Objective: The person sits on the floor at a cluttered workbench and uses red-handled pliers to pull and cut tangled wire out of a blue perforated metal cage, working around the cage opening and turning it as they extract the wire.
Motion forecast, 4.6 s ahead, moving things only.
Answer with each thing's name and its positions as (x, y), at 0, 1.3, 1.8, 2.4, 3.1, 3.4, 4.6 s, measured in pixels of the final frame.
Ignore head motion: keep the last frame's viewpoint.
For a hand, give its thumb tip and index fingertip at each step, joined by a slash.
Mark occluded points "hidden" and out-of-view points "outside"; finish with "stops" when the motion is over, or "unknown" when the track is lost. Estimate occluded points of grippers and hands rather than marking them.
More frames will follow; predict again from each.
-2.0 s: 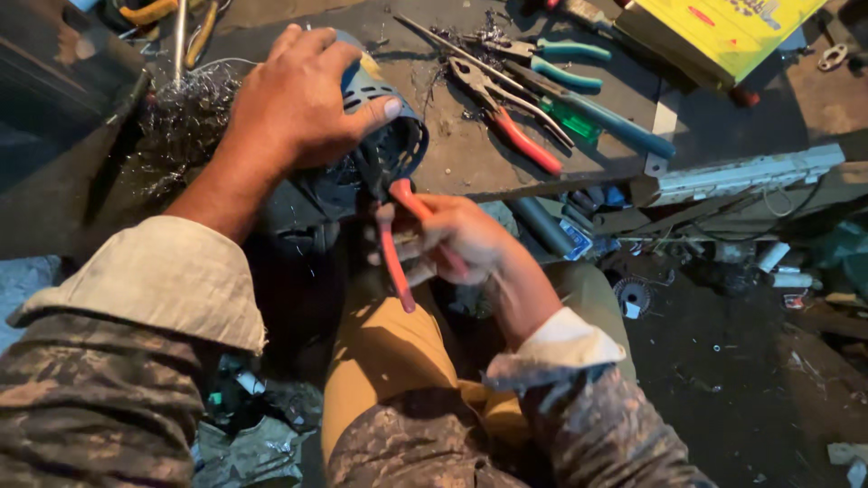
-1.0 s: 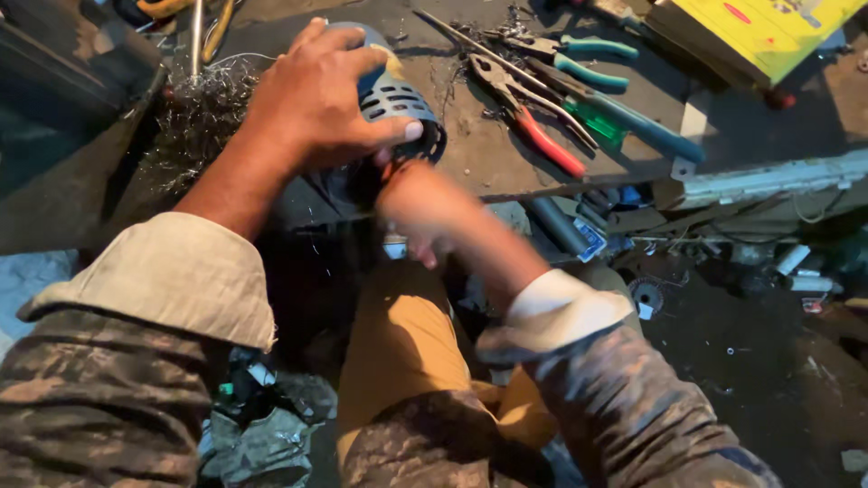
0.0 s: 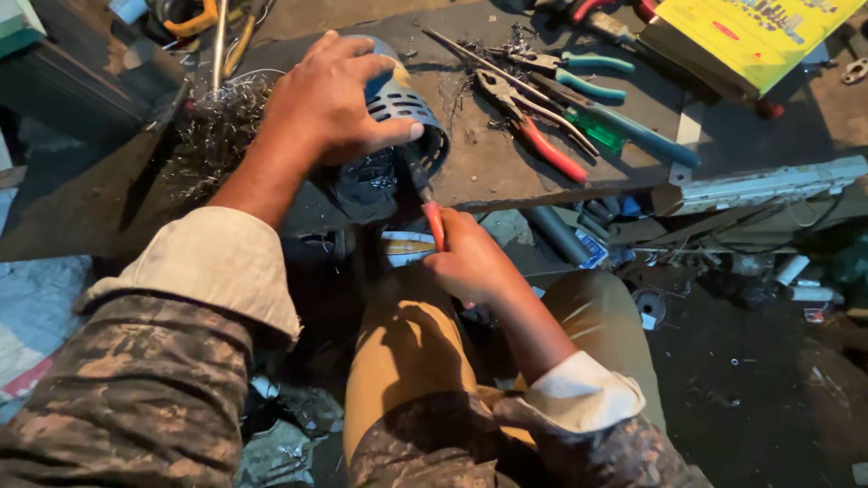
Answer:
red-handled cutting pliers: (430, 213) (508, 307) (508, 305) (507, 299) (507, 296) (496, 301) (400, 240)
right hand: (431, 258)/(432, 220) (505, 343)/(490, 310) (499, 332)/(484, 303) (496, 328)/(483, 296) (503, 330)/(486, 302) (494, 339)/(470, 295) (421, 266)/(382, 225)

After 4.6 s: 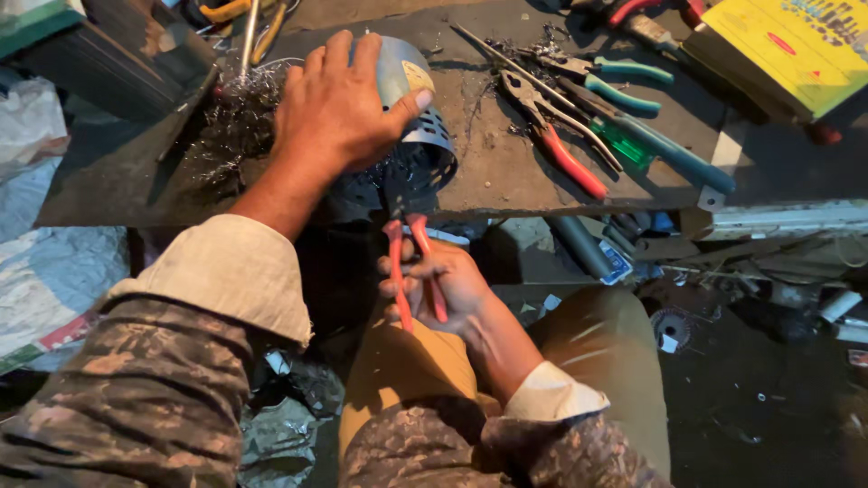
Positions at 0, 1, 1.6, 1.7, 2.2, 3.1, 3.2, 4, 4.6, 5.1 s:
red-handled cutting pliers: (408, 241) (397, 239) (435, 223) (429, 245) (407, 234) (399, 220) (397, 219) (414, 205) (401, 218) (395, 217)
left hand: (421, 100)/(372, 37) (425, 96)/(380, 42) (429, 99)/(383, 34) (428, 99)/(382, 36) (425, 102)/(380, 38) (418, 102)/(373, 39) (419, 101)/(373, 35) (430, 105)/(390, 33) stops
right hand: (426, 269)/(392, 224) (410, 282)/(386, 249) (453, 269)/(416, 225) (455, 287)/(408, 242) (448, 268)/(404, 217) (425, 237)/(381, 201) (402, 236)/(372, 205) (449, 242)/(407, 200) (445, 243)/(387, 198) (396, 241)/(378, 208)

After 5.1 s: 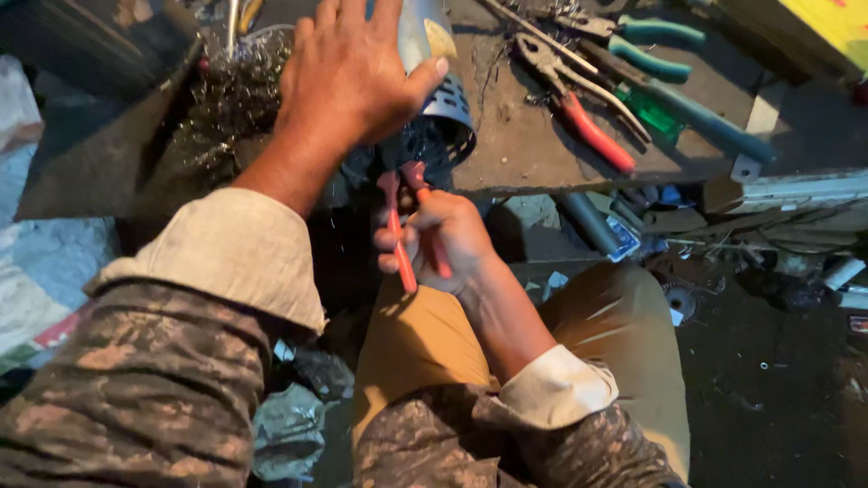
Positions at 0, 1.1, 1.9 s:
red-handled cutting pliers: (404, 197) (408, 174) (417, 152)
right hand: (407, 222)/(385, 187) (454, 200)/(400, 157) (416, 175)/(397, 148)

